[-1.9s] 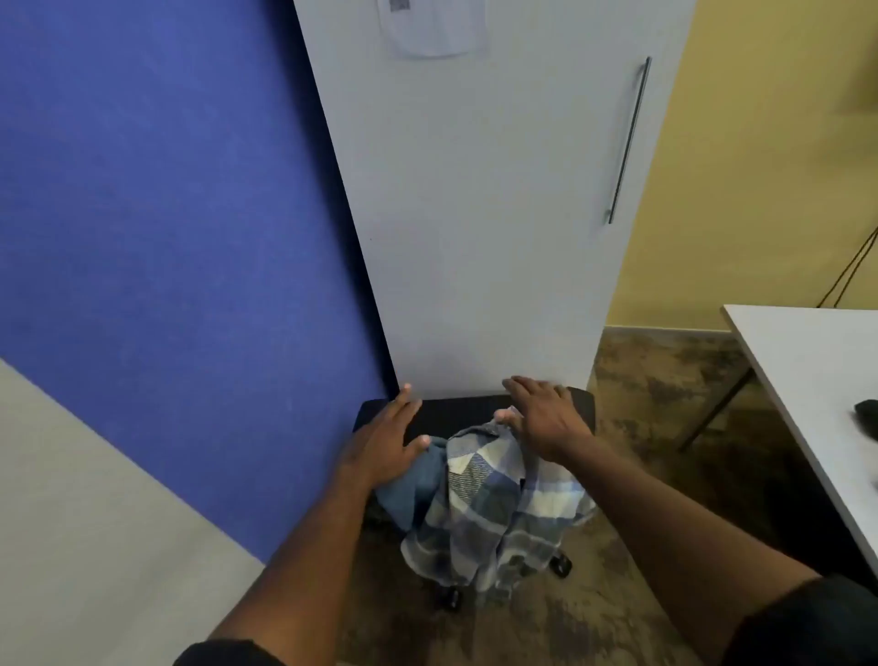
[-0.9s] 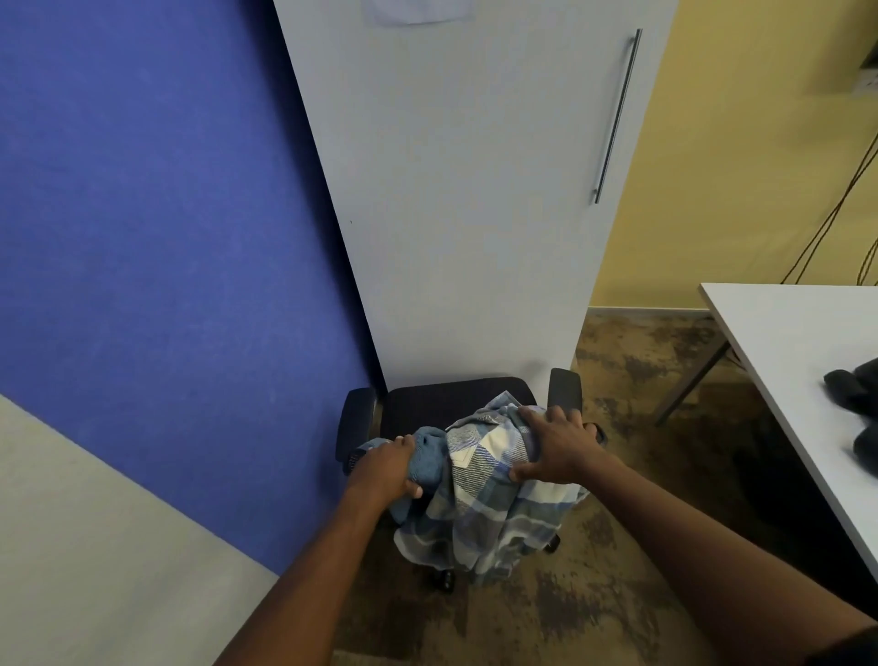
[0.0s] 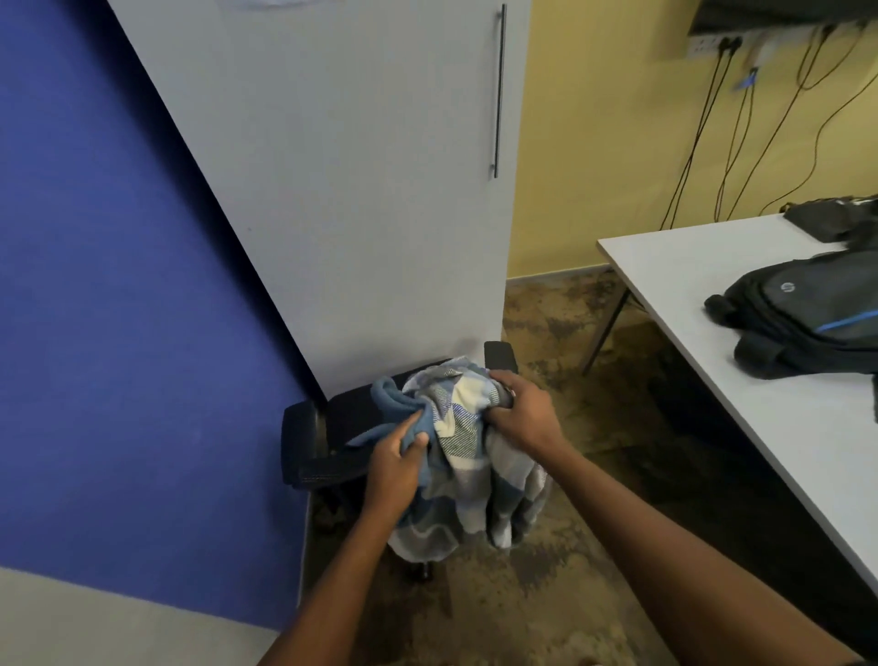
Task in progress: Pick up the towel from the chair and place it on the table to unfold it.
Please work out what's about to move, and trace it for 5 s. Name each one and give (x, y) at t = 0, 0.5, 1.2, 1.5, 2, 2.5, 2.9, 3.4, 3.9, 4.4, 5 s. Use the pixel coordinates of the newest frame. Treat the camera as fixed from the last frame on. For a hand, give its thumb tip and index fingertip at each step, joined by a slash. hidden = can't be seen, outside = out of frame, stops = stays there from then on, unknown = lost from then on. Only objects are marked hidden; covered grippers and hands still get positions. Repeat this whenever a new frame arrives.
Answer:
blue towel: (401, 416) (538, 363) outside outside outside outside outside outside outside outside outside
plaid shirt: (469, 453) (596, 408) outside outside outside outside outside outside outside outside outside
left hand: (425, 432)/(422, 409) (566, 350)/(560, 326) outside outside outside outside outside outside outside outside outside
right hand: (491, 414)/(488, 378) (632, 357)/(639, 323) outside outside outside outside outside outside outside outside outside

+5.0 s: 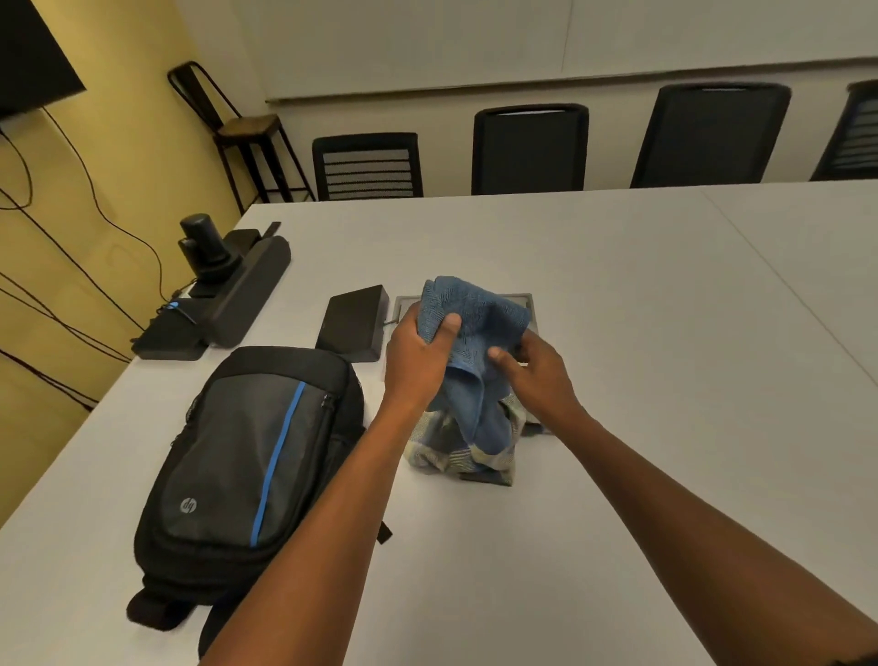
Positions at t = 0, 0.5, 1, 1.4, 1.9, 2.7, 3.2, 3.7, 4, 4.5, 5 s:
blue towel: (473, 354) (576, 432) (652, 450) (714, 464) (765, 437) (744, 424) (757, 362) (777, 314) (745, 390) (719, 524) (732, 600)
left hand: (457, 316)/(445, 307) (563, 415)/(520, 352) (604, 441)/(613, 382) (702, 398)/(698, 395) (738, 382)/(734, 372) (584, 350)/(579, 347) (604, 292)/(604, 295) (626, 266)/(637, 262) (614, 411)/(619, 405) (593, 599)/(599, 586) outside
right hand: (497, 347)/(501, 340) (630, 393)/(630, 404) (741, 394)/(730, 399) (752, 426)/(758, 401) (804, 428)/(796, 429) outside outside outside outside outside outside

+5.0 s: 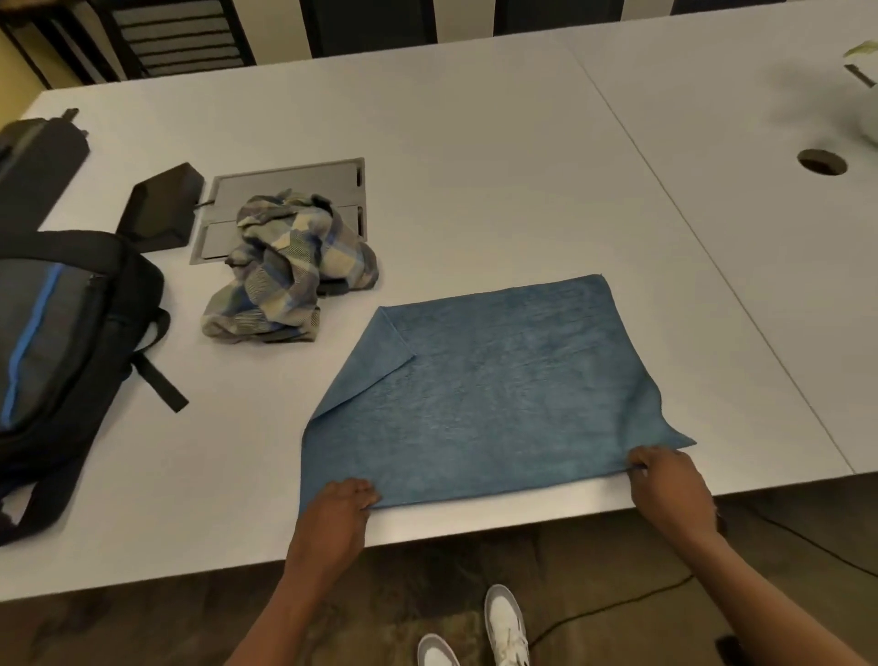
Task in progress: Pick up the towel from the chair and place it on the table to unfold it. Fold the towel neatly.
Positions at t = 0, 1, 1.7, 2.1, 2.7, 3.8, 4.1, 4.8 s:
blue towel: (487, 394) (484, 401) (477, 401) (467, 403) (470, 403) (491, 396) (494, 394) (486, 395)
left hand: (370, 504)/(379, 495) (399, 389)/(381, 357) (396, 380)/(365, 356) (398, 382)/(366, 356) (397, 384)/(365, 357) (397, 383)/(366, 355) (338, 385)/(307, 360) (350, 362)/(330, 338)
right hand: (636, 473)/(628, 479) (501, 407)/(522, 374) (505, 408)/(524, 374) (462, 401)/(479, 364) (532, 318)/(562, 295) (431, 386)/(441, 355) stops

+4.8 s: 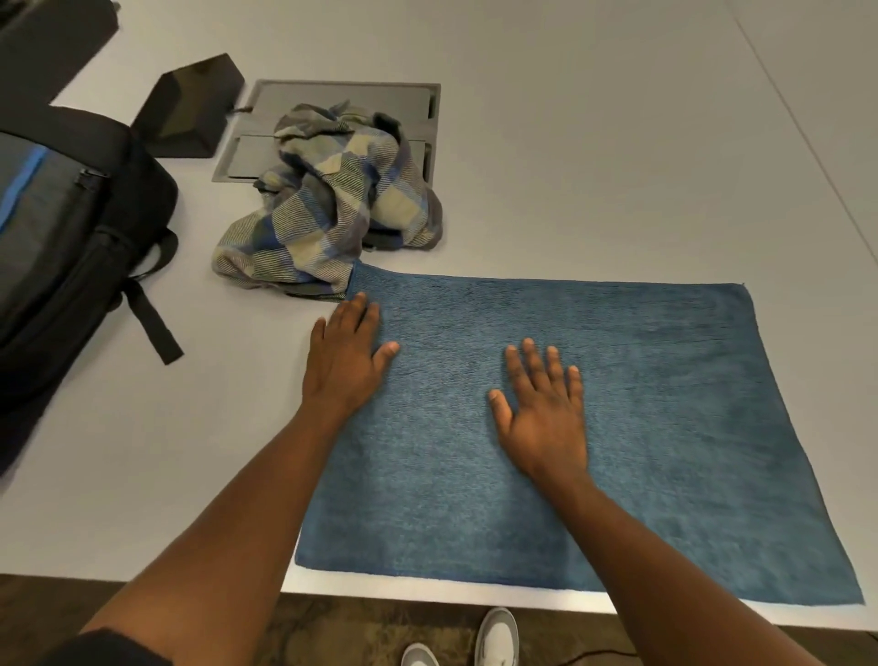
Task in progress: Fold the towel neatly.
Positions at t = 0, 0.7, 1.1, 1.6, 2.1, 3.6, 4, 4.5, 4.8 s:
blue towel: (565, 419) (563, 419) (562, 420) (561, 421) (567, 425) (751, 462) (765, 450) (741, 446) (727, 439)
left hand: (391, 340)/(369, 304) (355, 337)/(355, 303) (367, 332)/(354, 302) (378, 332)/(385, 312) (368, 316)/(367, 290) (793, 236)/(716, 235) outside/(788, 290) (829, 287)/(781, 295) (758, 331)/(727, 307)
right hand: (496, 389)/(516, 348) (330, 494)/(338, 455) (304, 558)/(323, 511) (342, 494)/(322, 469) (356, 501)/(359, 477) (829, 535)/(811, 493) outside/(863, 519) (856, 565)/(859, 529) (796, 509)/(802, 465)

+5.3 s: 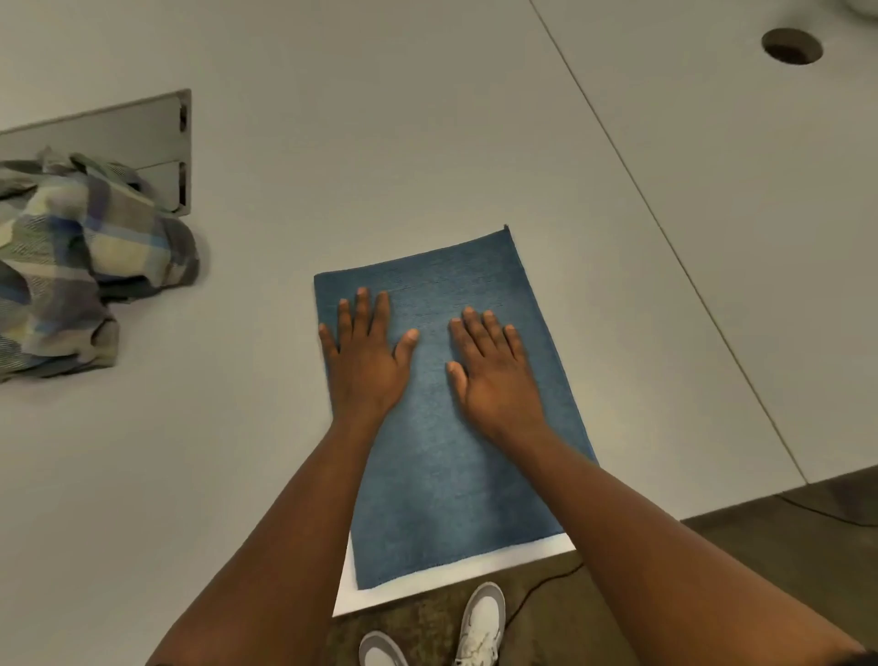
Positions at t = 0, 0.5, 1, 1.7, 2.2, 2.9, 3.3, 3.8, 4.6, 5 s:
blue towel: (442, 405) (442, 405) (442, 405) (442, 405) (442, 405) (442, 405) (443, 391) (434, 371) (426, 318) (423, 310)
left hand: (410, 331)/(379, 296) (408, 337)/(373, 299) (403, 340)/(370, 303) (406, 341)/(372, 302) (434, 402)/(406, 352) (388, 585)/(385, 527) (366, 546)/(370, 520) (325, 453)/(321, 448) (307, 290)/(306, 286) (310, 274)/(312, 276)
right hand: (454, 362)/(460, 321) (455, 363)/(460, 321) (401, 320)/(410, 277) (471, 345)/(494, 300) (453, 392)/(475, 341) (476, 538)/(493, 465) (507, 524)/(494, 478) (552, 423)/(563, 398) (523, 250)/(531, 249) (510, 235)/(516, 237)

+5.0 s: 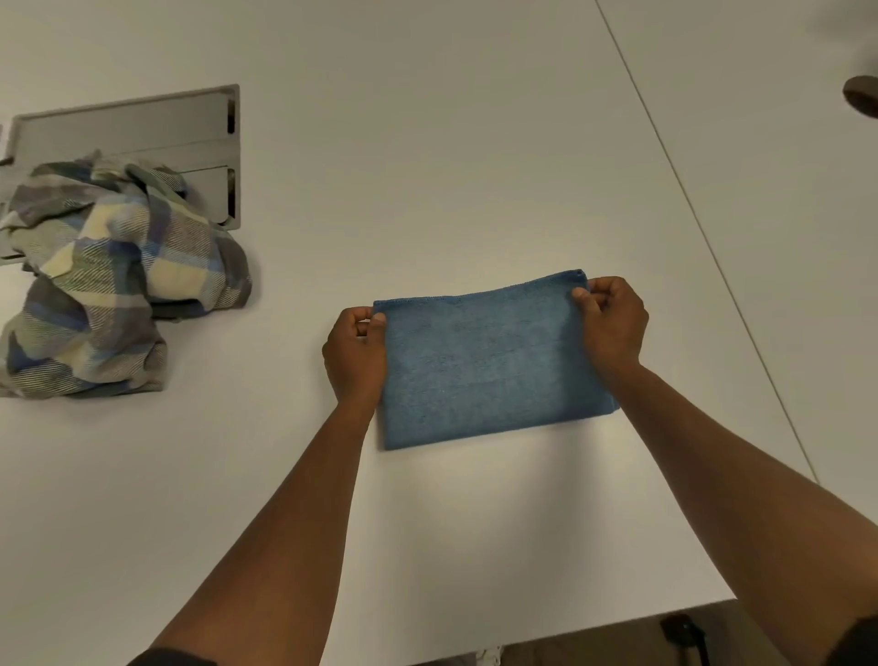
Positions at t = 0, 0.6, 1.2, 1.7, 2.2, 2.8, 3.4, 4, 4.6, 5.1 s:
blue towel: (487, 360) (487, 361) (487, 361) (487, 361) (487, 361) (490, 360) (479, 362) (481, 367) (521, 375) (522, 362)
left hand: (374, 313)/(374, 315) (467, 350)/(448, 310) (446, 355)/(411, 309) (456, 371)/(430, 323) (442, 366)/(418, 326) (383, 337)/(374, 353) (370, 345)/(364, 350) (401, 314)/(381, 298) (546, 304)/(513, 280) (533, 322)/(527, 299)
right hand: (582, 289)/(586, 290) (473, 335)/(484, 295) (528, 329)/(551, 285) (505, 356)/(520, 315) (504, 365)/(513, 320) (365, 448)/(392, 408) (391, 431)/(382, 421) (418, 415)/(413, 398) (585, 398)/(578, 381) (584, 408)/(590, 387)

